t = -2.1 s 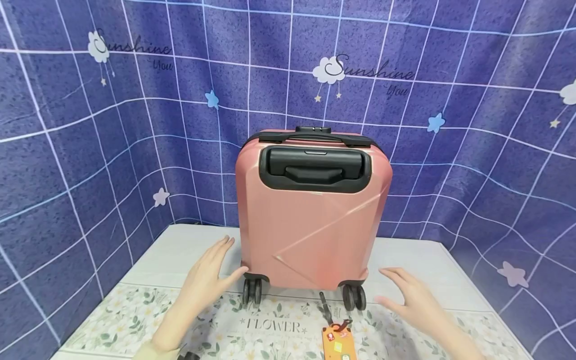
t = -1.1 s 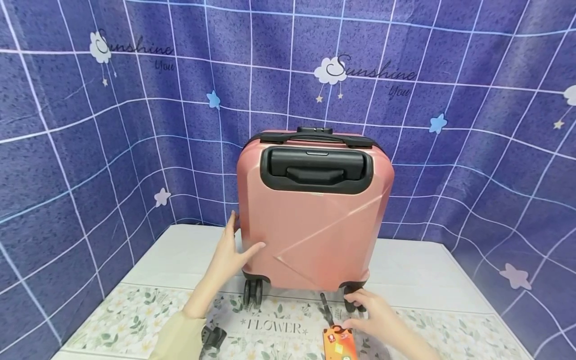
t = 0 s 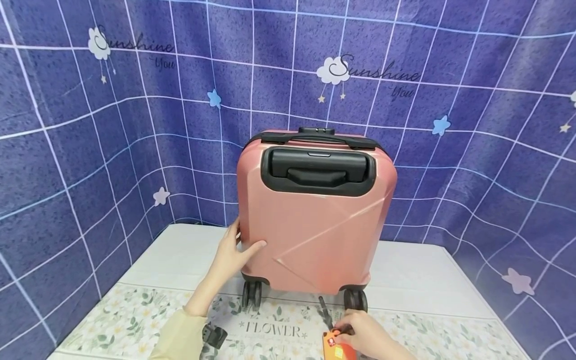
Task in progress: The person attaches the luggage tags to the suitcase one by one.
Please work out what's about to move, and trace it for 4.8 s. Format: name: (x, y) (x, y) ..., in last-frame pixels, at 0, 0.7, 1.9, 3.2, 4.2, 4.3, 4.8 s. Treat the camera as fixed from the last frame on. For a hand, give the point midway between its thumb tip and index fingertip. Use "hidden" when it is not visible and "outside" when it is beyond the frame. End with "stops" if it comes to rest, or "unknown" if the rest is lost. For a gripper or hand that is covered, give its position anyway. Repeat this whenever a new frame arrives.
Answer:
orange-yellow luggage tag with black strap: (339, 350) (339, 348) (341, 345) (353, 344) (368, 330) (368, 327) (364, 311)
right hand: (326, 337) (329, 334) (334, 330) (346, 325) (363, 302) (363, 299) (362, 284)

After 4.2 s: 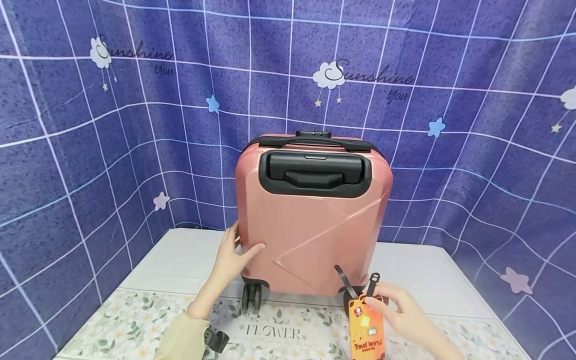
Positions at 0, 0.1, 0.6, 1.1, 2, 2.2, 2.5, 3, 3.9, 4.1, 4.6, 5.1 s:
orange-yellow luggage tag with black strap: (366, 329) (365, 326) (362, 310) (363, 293) (372, 245) (374, 234) (372, 216) (362, 194) (341, 171) (340, 169) stops
right hand: (361, 302) (361, 299) (360, 284) (363, 267) (371, 215) (370, 202) (367, 184) (352, 165) (338, 146) (337, 145) (329, 138) (325, 142)

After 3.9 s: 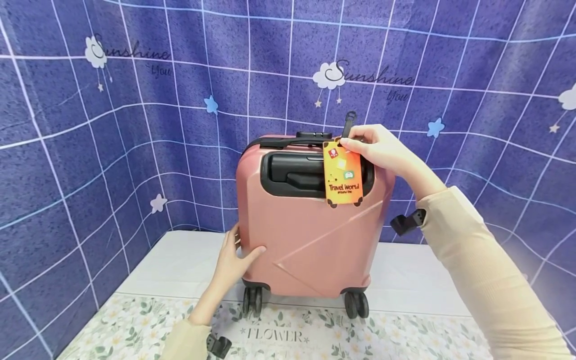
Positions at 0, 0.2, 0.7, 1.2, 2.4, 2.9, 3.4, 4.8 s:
left hand: (246, 234) (246, 235) (246, 235) (245, 236) (243, 237) (232, 239) (224, 212) (236, 141)
right hand: (340, 148) (339, 146) (331, 140) stops

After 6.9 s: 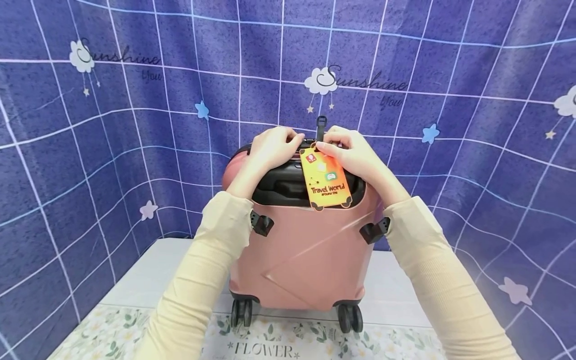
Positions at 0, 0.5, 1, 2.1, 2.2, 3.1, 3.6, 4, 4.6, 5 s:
orange-yellow luggage tag with black strap: (325, 178) (326, 178) (325, 178) (324, 177) (324, 177) (317, 174) (314, 174) (311, 175) (317, 175) (318, 175)
left hand: (294, 142) (289, 143) (299, 131) (296, 136) (295, 134) (296, 129) (299, 139) stops
right hand: (314, 149) (314, 150) (315, 149) (311, 147) (310, 149) (312, 145) (315, 142) (315, 138) (311, 134) (311, 126)

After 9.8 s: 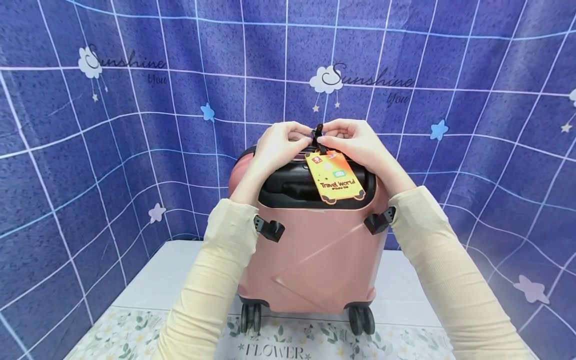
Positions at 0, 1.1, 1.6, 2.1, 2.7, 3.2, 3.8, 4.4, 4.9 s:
orange-yellow luggage tag with black strap: (334, 176) (332, 179) (331, 178) (323, 178) (322, 178) (315, 177) stops

